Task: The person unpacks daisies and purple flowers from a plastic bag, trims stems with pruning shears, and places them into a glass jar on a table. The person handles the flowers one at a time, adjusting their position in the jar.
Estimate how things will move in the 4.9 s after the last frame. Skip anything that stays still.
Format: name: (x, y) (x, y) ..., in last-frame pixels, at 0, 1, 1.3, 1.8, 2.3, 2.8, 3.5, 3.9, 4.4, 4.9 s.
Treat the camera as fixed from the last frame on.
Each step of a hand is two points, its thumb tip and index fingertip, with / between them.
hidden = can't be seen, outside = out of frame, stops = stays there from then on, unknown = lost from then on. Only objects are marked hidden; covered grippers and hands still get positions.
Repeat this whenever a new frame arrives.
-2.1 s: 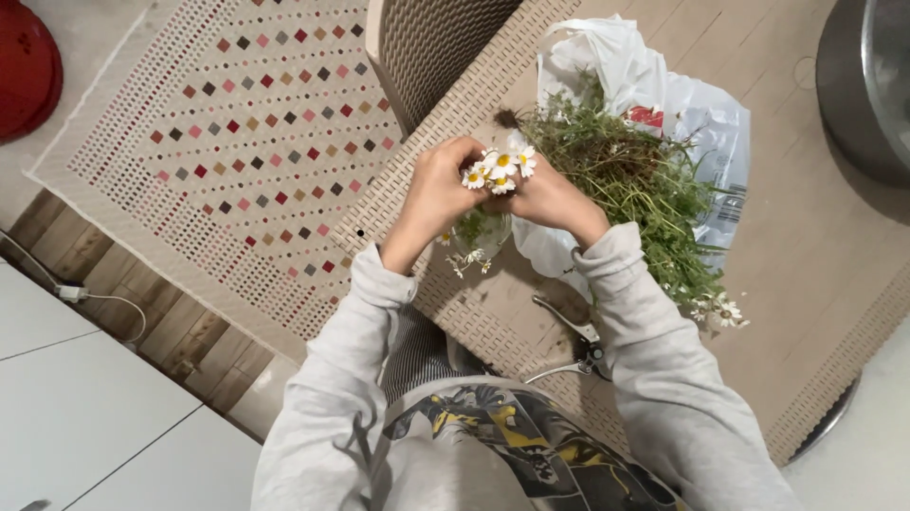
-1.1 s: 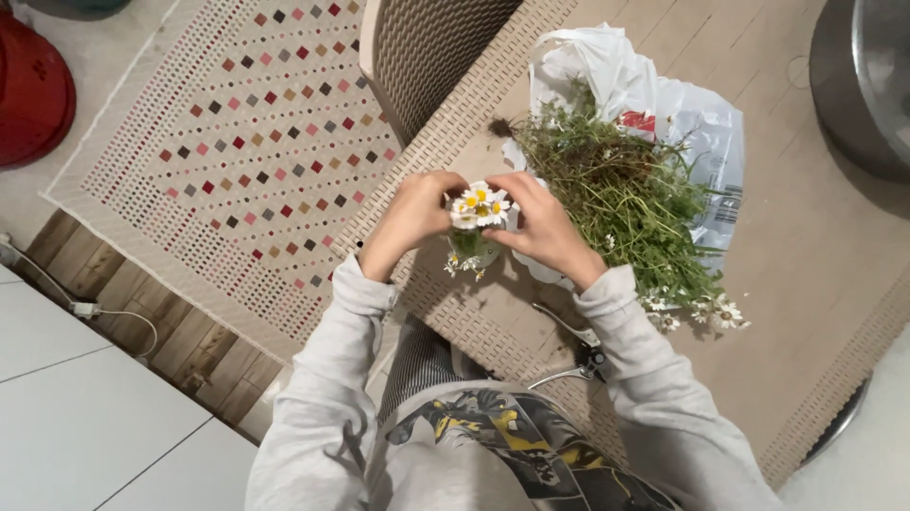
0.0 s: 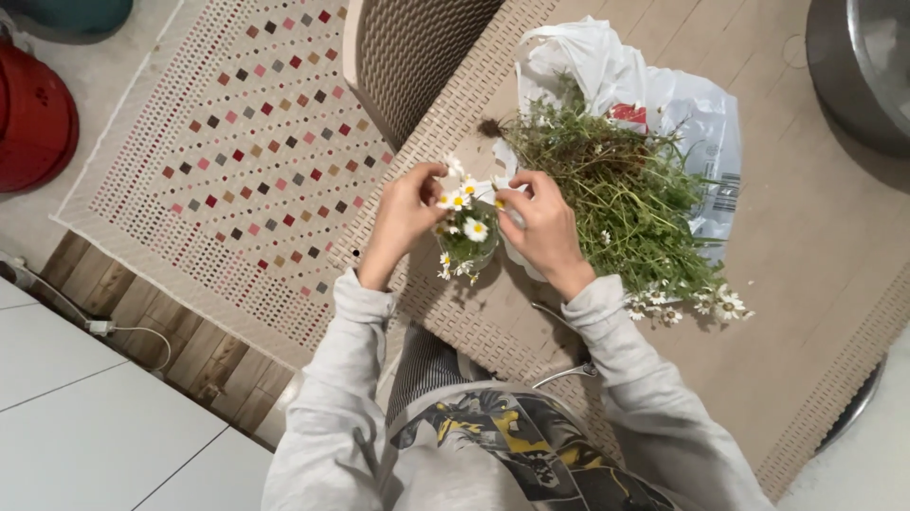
small bunch of white daisies: (469, 203) (470, 199) (466, 197) (465, 202) (465, 203) (470, 207) (454, 191) stops
white plastic bag with red logo: (640, 128) (640, 128) (640, 128) (640, 128) (640, 128) (640, 128) (640, 128) (640, 128) (640, 128) (623, 109)
bundle of leafy daisy stems with roots: (614, 196) (614, 196) (614, 196) (614, 196) (614, 196) (614, 196) (614, 196) (614, 196) (615, 201) (599, 207)
left hand: (447, 210)/(447, 176) (441, 219)/(439, 209) (452, 222)/(446, 217) (443, 218)/(440, 212) (437, 212)/(432, 203) (441, 200)/(436, 178) (557, 355)/(565, 337) (566, 288)/(567, 276) (622, 201)/(648, 117) (603, 196)/(616, 184)
right hand: (501, 207)/(499, 197) (495, 226)/(493, 209) (497, 222)/(490, 209) (496, 226)/(489, 209) (494, 221)/(489, 205) (493, 227)/(497, 207) (600, 247)/(613, 238) (668, 283)/(672, 277) (705, 262)/(713, 249) (618, 120)/(632, 126)

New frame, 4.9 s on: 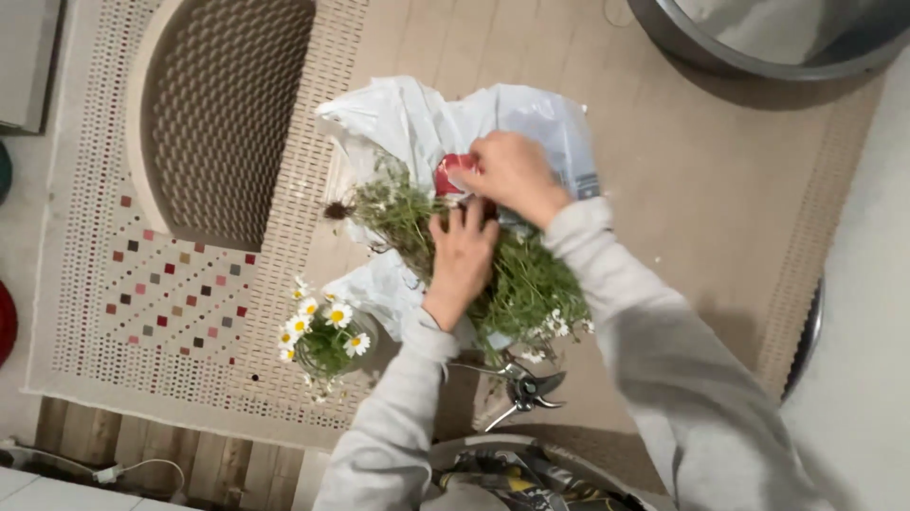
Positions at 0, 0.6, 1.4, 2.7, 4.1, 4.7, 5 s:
white plastic bag with red logo: (458, 156) (462, 166) (502, 171) (580, 195) (623, 189) (618, 194) (621, 185)
bundle of leafy daisy stems with roots: (481, 258) (477, 266) (490, 264) (548, 346) (517, 274) stops
left hand: (480, 245)/(488, 230) (470, 263)/(455, 218) (496, 202)/(499, 200) (619, 204)/(604, 200) (595, 233)/(578, 229) (598, 231)/(582, 225) (593, 240)/(580, 231)
right hand: (457, 172)/(479, 164) (519, 155)/(531, 155) (543, 121)/(552, 111) (524, 250)/(497, 188) (687, 108)/(687, 121) (617, 153)/(627, 116) (646, 96)/(653, 101)

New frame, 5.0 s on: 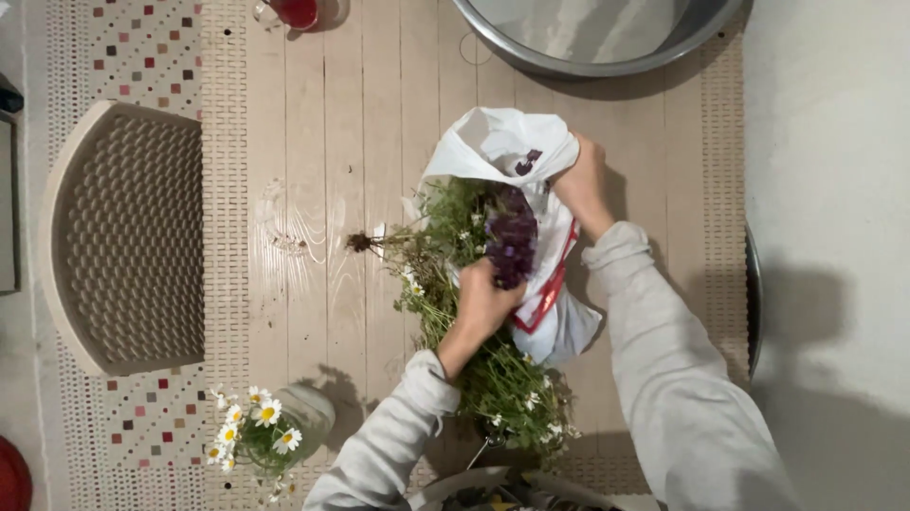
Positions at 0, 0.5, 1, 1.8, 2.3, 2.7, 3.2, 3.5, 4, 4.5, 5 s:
white plastic bag with red logo: (537, 230) (526, 264) (556, 234) (538, 214) stops
bunch of purple flowers: (510, 234) (444, 182) (345, 193) (427, 272) stops
long purple flower stem: hidden hidden hidden hidden hidden (530, 258) (654, 261) (681, 280) (625, 325) (641, 362) (664, 445)
metal pruning shears: (479, 450) (479, 450) (479, 450) (479, 450) (447, 428) (444, 420) (430, 411) (404, 427) (389, 443) (387, 490) (397, 455)
left hand: (526, 288)/(513, 282) (475, 190)/(452, 187) (381, 186)/(364, 186) (434, 352)/(401, 328) (444, 441)/(425, 402) (429, 408)/(421, 382) (389, 388)/(387, 369) (348, 408)/(351, 394) (427, 507)/(412, 441) outside outside/(397, 465)
right hand: (535, 144)/(547, 145) (563, 285)/(572, 200) (620, 183)/(661, 144) (571, 354)/(571, 338) (467, 279)/(463, 272) (515, 288)/(516, 266) (587, 289)/(588, 275) (606, 301)/(610, 289) (547, 350)/(548, 342) (550, 379)/(559, 371) (570, 437)/(589, 425)

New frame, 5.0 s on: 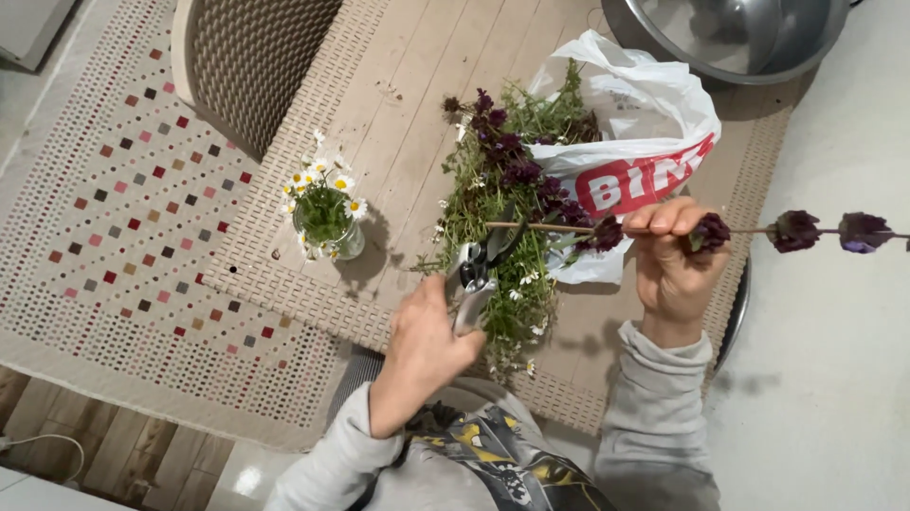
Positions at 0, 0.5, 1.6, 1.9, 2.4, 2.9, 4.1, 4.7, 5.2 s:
bunch of purple flowers: (523, 169) (523, 169) (523, 169) (523, 169) (523, 169) (523, 169) (523, 169) (523, 169) (535, 150)
long purple flower stem: (746, 231) (758, 238) (807, 216) (772, 199) (565, 193) (473, 180) (424, 281) (404, 287) (378, 287)
metal pruning shears: (476, 267) (467, 259) (458, 274) (457, 273) (473, 274) (482, 269) stops
left hand: (472, 334)/(454, 295) (467, 322)/(437, 279) (444, 315)/(431, 301) (447, 299)/(415, 285) (468, 305)/(424, 276) (471, 303)/(427, 266) (383, 272)/(398, 247) (473, 288)/(444, 279) (481, 299)/(441, 258)
right hand: (665, 235)/(679, 232) (672, 240)/(690, 238) (738, 223)/(754, 207) (710, 218)/(716, 199) (453, 226)/(464, 217) (380, 233)/(379, 230) (359, 256)/(358, 239) (375, 254)/(373, 229) (557, 175)/(558, 169)

